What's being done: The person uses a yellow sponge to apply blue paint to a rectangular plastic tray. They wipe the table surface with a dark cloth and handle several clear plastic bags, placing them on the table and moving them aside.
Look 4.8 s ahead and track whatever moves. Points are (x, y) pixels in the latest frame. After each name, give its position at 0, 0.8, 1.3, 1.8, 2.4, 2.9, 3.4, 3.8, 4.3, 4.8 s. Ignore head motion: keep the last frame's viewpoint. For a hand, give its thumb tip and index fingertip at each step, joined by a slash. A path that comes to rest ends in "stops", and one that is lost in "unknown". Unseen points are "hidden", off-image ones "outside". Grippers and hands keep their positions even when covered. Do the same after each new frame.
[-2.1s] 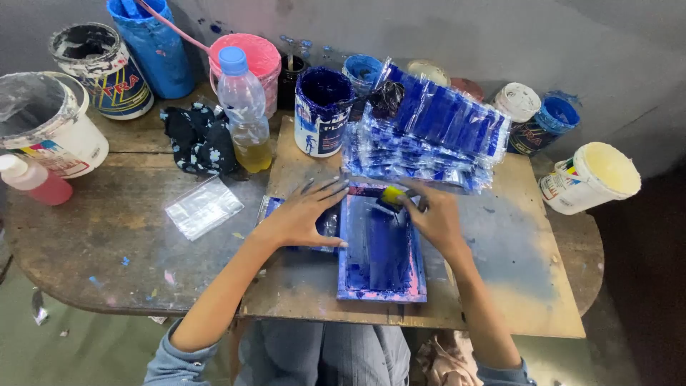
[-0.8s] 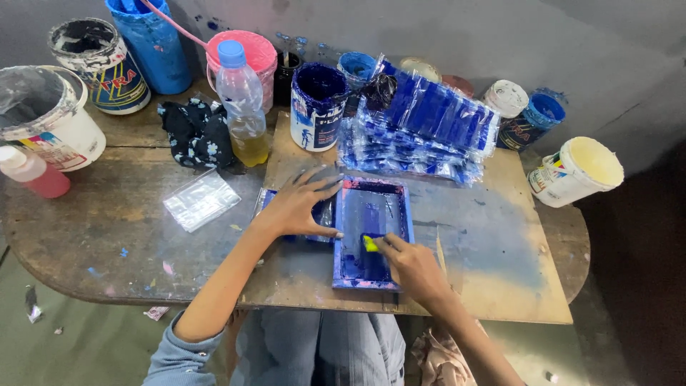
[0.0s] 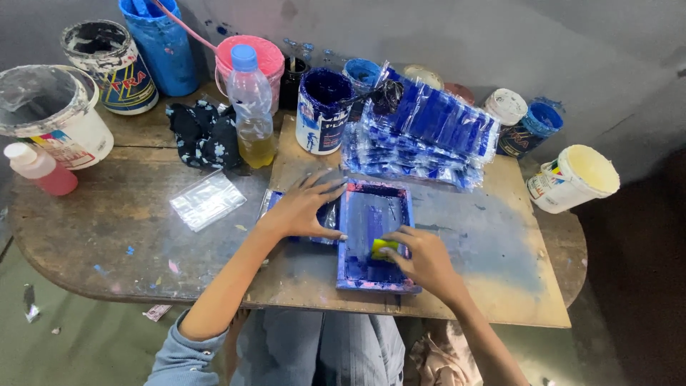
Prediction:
blue rectangular tray (printing screen frame): (378, 236) (378, 236) (378, 236) (377, 236) (378, 235) (380, 234) (382, 233) (387, 232) (450, 206) (399, 233)
yellow sponge: (383, 249) (378, 200) (399, 183) (403, 200) (406, 200) (406, 202) (408, 201) (410, 201) (486, 183) (427, 202)
clear plastic bag with blue stripes: (301, 219) (301, 219) (301, 219) (301, 219) (300, 219) (302, 219) (303, 219) (304, 219) (319, 227) (319, 227)
left hand: (345, 239)/(347, 188) (347, 241)/(346, 188) (344, 228)/(342, 181) (267, 185)/(262, 188) (268, 199)/(261, 201) (270, 204)/(262, 205) (270, 203)/(262, 206) (264, 204)/(256, 205) (266, 180)/(256, 183) (335, 259)/(329, 231)
right hand: (387, 253)/(383, 242) (380, 200)/(383, 195) (402, 179)/(407, 176) (410, 197)/(412, 188) (400, 207)/(413, 181) (408, 224)/(410, 202) (409, 223)/(412, 203) (410, 223)/(414, 203) (481, 205)/(492, 184) (421, 222)/(432, 200)

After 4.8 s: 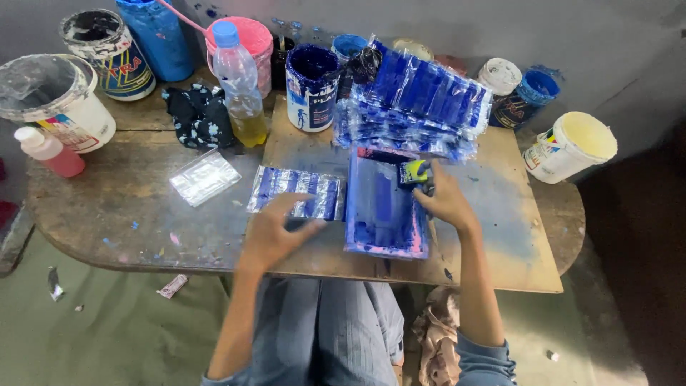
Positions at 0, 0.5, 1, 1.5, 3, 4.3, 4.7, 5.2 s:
yellow sponge: (415, 172) (416, 175) (411, 170) (385, 170) (382, 230) (389, 196) (388, 169) (409, 170)
left hand: (320, 224)/(314, 199) (352, 256)/(348, 213) (367, 260)/(356, 209) (366, 258)/(354, 211) (362, 257)/(351, 211) (364, 255)/(353, 210) (364, 252)/(353, 208) (308, 209)/(293, 180)
right hand: (409, 192)/(420, 170) (409, 194)/(420, 173) (405, 174)/(418, 156) (393, 172)/(391, 167) (394, 232)/(390, 233) (390, 200)/(391, 192) (391, 174)/(390, 165) (412, 167)/(419, 161)

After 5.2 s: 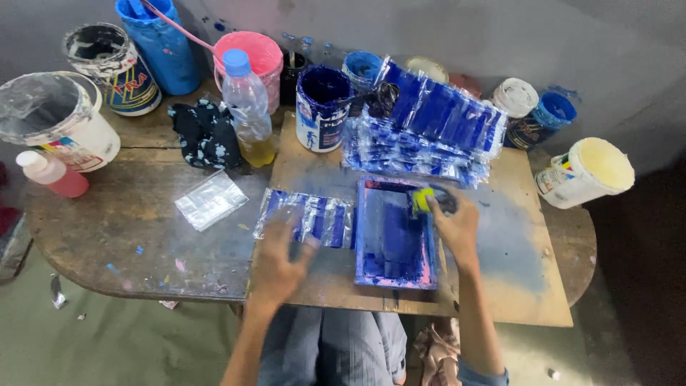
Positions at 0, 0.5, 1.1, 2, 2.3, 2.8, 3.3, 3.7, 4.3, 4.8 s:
blue rectangular tray (printing screen frame): (396, 235) (394, 235) (395, 234) (431, 223) (496, 217) (494, 224) stops
yellow sponge: (422, 199) (425, 217) (423, 216) (454, 215) (531, 217) stops
clear plastic bag with blue stripes: (313, 219) (313, 220) (315, 222) (330, 223) (330, 222) (331, 221) (330, 222) (331, 223) (395, 190) (445, 135)
left hand: (318, 241)/(303, 210) (252, 222)/(238, 202) (252, 228)/(232, 205) (253, 224)/(244, 212) (250, 219)/(249, 212) (245, 220)/(248, 214) (256, 224)/(248, 215) (254, 225)/(249, 216) (311, 196)/(313, 190) (375, 137)/(381, 132)
right hand: (425, 196)/(432, 189) (425, 234)/(440, 213) (427, 246)/(431, 219) (451, 241)/(460, 222) (527, 240)/(539, 218) (518, 234)/(548, 219) (405, 224)/(402, 213) (406, 215)/(405, 207) (475, 187)/(481, 188) (533, 137)/(550, 128)

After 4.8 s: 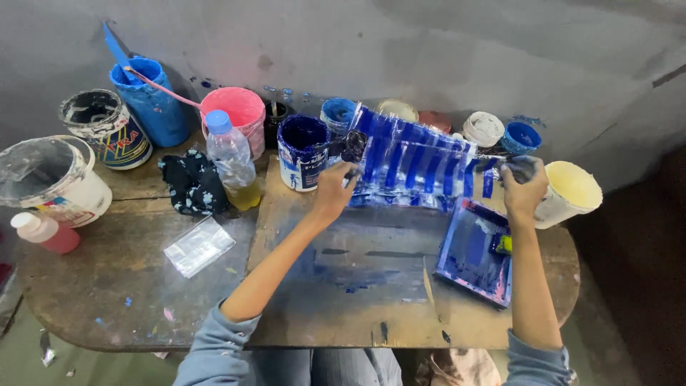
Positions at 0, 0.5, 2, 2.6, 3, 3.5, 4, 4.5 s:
clear plastic bag with blue stripes: (420, 169) (420, 148) stops
dark floral cloth: (193, 183) (193, 183) (193, 183) (193, 183) (184, 181) (345, 266) (377, 293) (308, 293)
left hand: (356, 174)/(361, 170) (356, 139)/(357, 121) (352, 178)/(359, 171) (215, 206)/(189, 178) (156, 186)/(153, 188) (351, 314)/(340, 288) (340, 287)/(342, 269) (258, 186)/(225, 166)
right hand: (503, 165)/(517, 156) (486, 152)/(497, 145) (495, 163)/(509, 151) (405, 203)/(404, 193) (355, 244)/(349, 240) (363, 248)/(341, 251) (351, 277)/(363, 260) (315, 311)/(303, 278)

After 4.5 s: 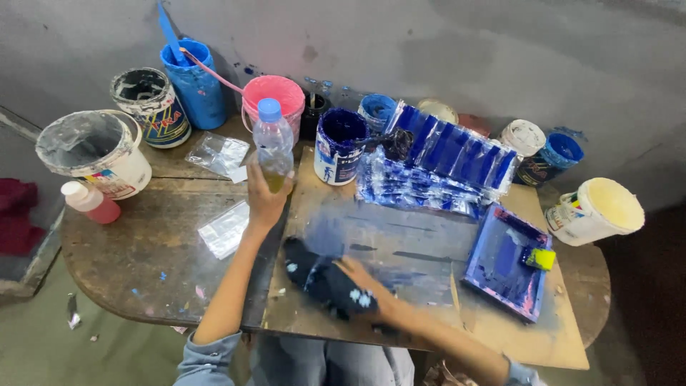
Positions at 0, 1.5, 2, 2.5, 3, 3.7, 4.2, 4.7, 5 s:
blue rectangular tray (printing screen frame): (507, 262) (507, 262) (508, 261) (517, 253) (366, 259) (326, 264) stops
dark floral cloth: (330, 283) (369, 257) (339, 261) (411, 255) (515, 285) (534, 321) (480, 307) (498, 233) (508, 233)
left hand: (291, 173)/(260, 150) (343, 207)/(343, 198) (488, 261)/(474, 235) (485, 257)/(467, 237) (329, 272)/(331, 241) (288, 284)/(284, 254) (286, 273)/(280, 254) (283, 268)/(288, 252) (282, 267)/(286, 251)
right hand: (335, 302)/(325, 268) (379, 280)/(384, 248) (361, 315)/(357, 300) (418, 266)/(419, 267) (510, 296)/(506, 273) (547, 332)/(540, 307) (474, 302)/(472, 272) (506, 207)/(511, 191) (522, 229)/(540, 213)

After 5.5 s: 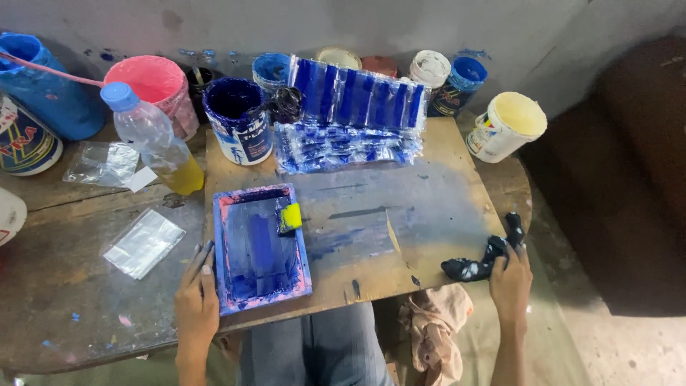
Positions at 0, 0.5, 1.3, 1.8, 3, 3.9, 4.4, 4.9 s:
blue rectangular tray (printing screen frame): (260, 247) (260, 247) (260, 247) (260, 247) (262, 246) (188, 299) (147, 314) (186, 285)
dark floral cloth: (485, 257) (369, 245) (399, 243) (425, 175) (475, 222) (271, 202) (243, 303) (471, 215)
left hand: (207, 266)/(212, 250) (208, 267)/(215, 250) (208, 272)/(215, 254) (218, 275)/(213, 256) (246, 316)/(233, 304) outside outside (171, 374)/(144, 371)
right hand: (504, 256)/(507, 244) (386, 285)/(371, 262) (401, 278)/(391, 243) (434, 184)/(434, 168) (466, 223)/(480, 207) (269, 220)/(252, 198) (270, 320)/(237, 315) (482, 232)/(482, 213)

